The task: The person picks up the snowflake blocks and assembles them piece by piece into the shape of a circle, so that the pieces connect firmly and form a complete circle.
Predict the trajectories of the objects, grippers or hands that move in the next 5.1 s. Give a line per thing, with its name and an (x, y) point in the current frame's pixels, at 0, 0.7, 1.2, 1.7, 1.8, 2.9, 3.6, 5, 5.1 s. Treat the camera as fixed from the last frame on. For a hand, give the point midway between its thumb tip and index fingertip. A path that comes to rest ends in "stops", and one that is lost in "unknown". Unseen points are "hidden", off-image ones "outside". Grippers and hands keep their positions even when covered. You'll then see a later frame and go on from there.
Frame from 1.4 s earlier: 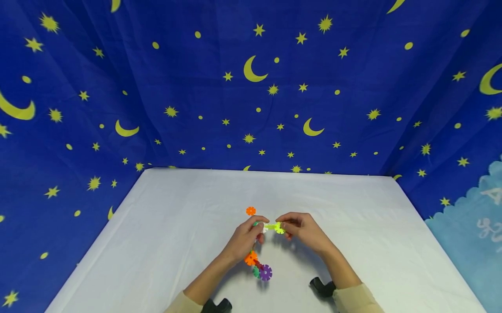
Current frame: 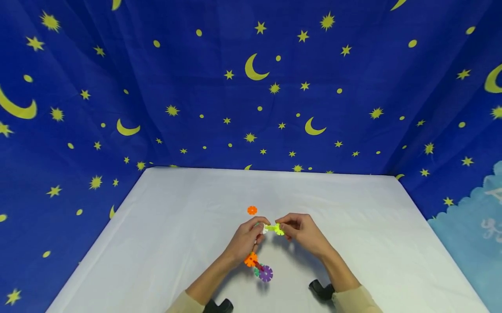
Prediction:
chain of linked multicolored snowflake blocks: (251, 259) (251, 259) (251, 257) (249, 259) (249, 259) (241, 252) (242, 252) (248, 255) (249, 256)
yellow-green snowflake block: (279, 230) (277, 229) (277, 228) (272, 228) (271, 227) (262, 216) stops
green snowflake block: (256, 223) (256, 223) (256, 223) hidden hidden (261, 226) (273, 228) (269, 218) (268, 219)
left hand: (265, 225) (265, 225) (265, 224) (262, 225) (262, 225) (249, 214) (248, 214) (253, 211) (254, 212)
right hand: (277, 226) (275, 226) (275, 223) (271, 221) (271, 221) (260, 229) (266, 231) (269, 220) (269, 221)

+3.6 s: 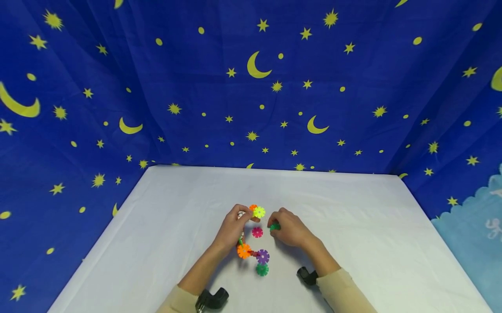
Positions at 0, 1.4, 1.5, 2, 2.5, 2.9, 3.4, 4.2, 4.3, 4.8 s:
chain of linked multicolored snowflake blocks: (244, 250) (250, 254) (250, 254) (252, 257) (255, 257) (252, 254) (251, 252) (251, 253) stops
yellow-green snowflake block: (260, 212) (260, 214) (261, 215) (261, 217) (261, 218) (257, 215) (250, 213) stops
green snowflake block: (275, 227) (270, 217) (270, 218) (269, 219) (267, 218) (266, 215) (260, 213) stops
pink snowflake block: (257, 232) (257, 232) (257, 232) (257, 232) (257, 232) (257, 232) (257, 232) (260, 234) (262, 234) (269, 222)
right hand: (268, 230) (271, 219) (270, 220) (269, 222) (268, 220) (268, 218) (263, 227) (259, 235) (260, 233) (268, 220)

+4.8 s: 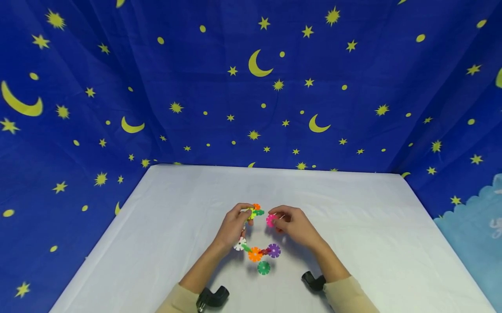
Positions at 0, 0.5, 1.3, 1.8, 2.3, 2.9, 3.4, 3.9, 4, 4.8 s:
chain of linked multicolored snowflake blocks: (254, 254) (254, 257) (254, 260) (255, 264) (255, 266) (256, 266) (258, 265) (256, 262) (253, 258) (252, 252)
yellow-green snowflake block: (252, 215) (255, 215) (255, 218) (258, 222) (258, 222) (258, 222) (258, 222) (245, 218) (242, 215) (239, 212)
pink snowflake block: (271, 221) (272, 213) (271, 216) (272, 220) (272, 220) (272, 220) (270, 220) (265, 218) (262, 214) (257, 209)
left hand: (251, 208) (256, 211) (256, 213) (259, 217) (258, 217) (258, 218) (260, 217) (256, 217) (253, 215) (250, 204)
right hand: (269, 219) (272, 212) (270, 215) (271, 218) (270, 218) (271, 219) (269, 217) (267, 214) (268, 215) (263, 263)

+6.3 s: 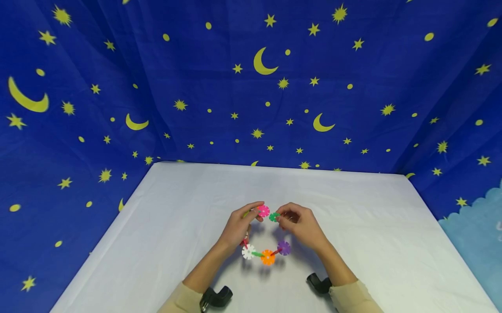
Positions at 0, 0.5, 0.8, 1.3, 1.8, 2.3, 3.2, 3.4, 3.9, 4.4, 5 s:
chain of linked multicolored snowflake blocks: (258, 255) (259, 256) (260, 257) (263, 260) (265, 261) (263, 263) (264, 265) (265, 265) (266, 266) (266, 268) (265, 271)
yellow-green snowflake block: (246, 215) hidden hidden hidden (255, 229) (253, 229) hidden hidden hidden hidden hidden
pink snowflake block: (264, 211) (265, 213) (265, 214) (265, 215) (266, 217) (261, 217) (254, 217) (254, 217) (255, 217) stops
white snowflake block: hidden hidden hidden hidden hidden hidden (294, 221) (293, 222) (283, 216) (277, 217) (275, 220)
left hand: (259, 207) (261, 208) (262, 209) (263, 210) (263, 212) (261, 213) (260, 214) (260, 214) (263, 215) (265, 219) (265, 221)
right hand: (275, 218) (275, 218) (273, 221) (272, 221) (273, 218) (279, 215) (294, 222) (294, 220) (282, 213) (277, 214) (274, 217)

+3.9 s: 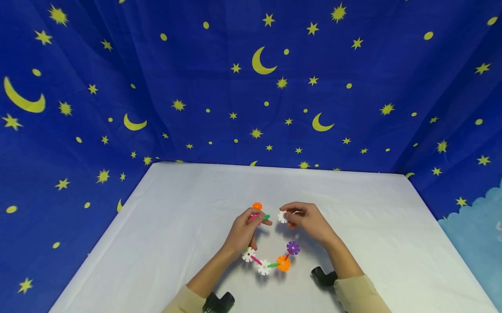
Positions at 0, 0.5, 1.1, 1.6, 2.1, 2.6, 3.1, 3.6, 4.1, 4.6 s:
white snowflake block: (282, 217) (276, 218) (274, 220) (272, 220) (271, 221) (268, 220) (268, 223) (267, 220) stops
orange snowflake block: (257, 206) (257, 206) (257, 206) (257, 206) (257, 206) (257, 206) (257, 206) (263, 206) (274, 210) (279, 218)
right hand: (281, 214) (276, 215) (273, 218) (272, 218) (271, 218) (273, 206) (259, 204) (262, 207) (273, 212) (279, 220)

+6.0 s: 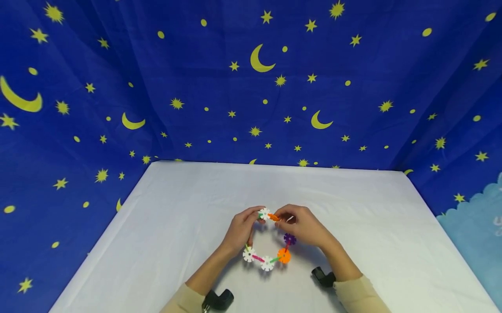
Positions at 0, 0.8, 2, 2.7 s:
chain of linked multicolored snowflake blocks: (267, 263) (269, 259) (272, 257) (280, 253)
right hand: (273, 222) (284, 227) (280, 223) (285, 217)

